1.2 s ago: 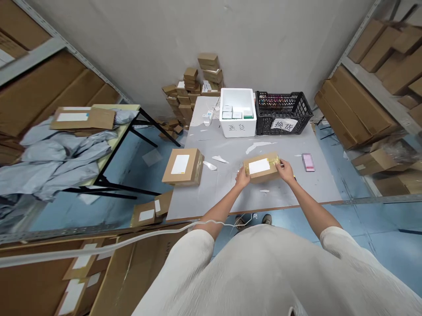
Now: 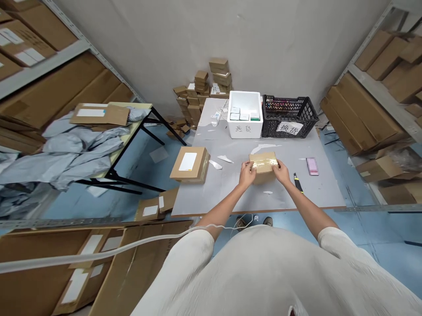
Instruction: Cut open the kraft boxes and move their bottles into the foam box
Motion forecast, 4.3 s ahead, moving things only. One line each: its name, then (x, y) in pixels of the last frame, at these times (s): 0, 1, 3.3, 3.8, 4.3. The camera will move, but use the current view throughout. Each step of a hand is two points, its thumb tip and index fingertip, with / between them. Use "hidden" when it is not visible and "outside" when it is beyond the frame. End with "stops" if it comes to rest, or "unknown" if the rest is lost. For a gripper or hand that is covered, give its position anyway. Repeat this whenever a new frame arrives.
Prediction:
small taped kraft box: (264, 163) (246, 169) (260, 169) (260, 169) (255, 170)
black and yellow utility knife: (298, 183) (298, 183) (300, 183) (283, 162) (251, 169)
left hand: (254, 169)/(255, 162) (234, 168)/(233, 161) (262, 184)/(266, 174) (252, 183)/(258, 174) (244, 186)/(248, 174)
right hand: (273, 165)/(273, 161) (257, 175)/(259, 167) (298, 186)/(300, 182) (283, 165)/(282, 164) (257, 170)/(255, 170)

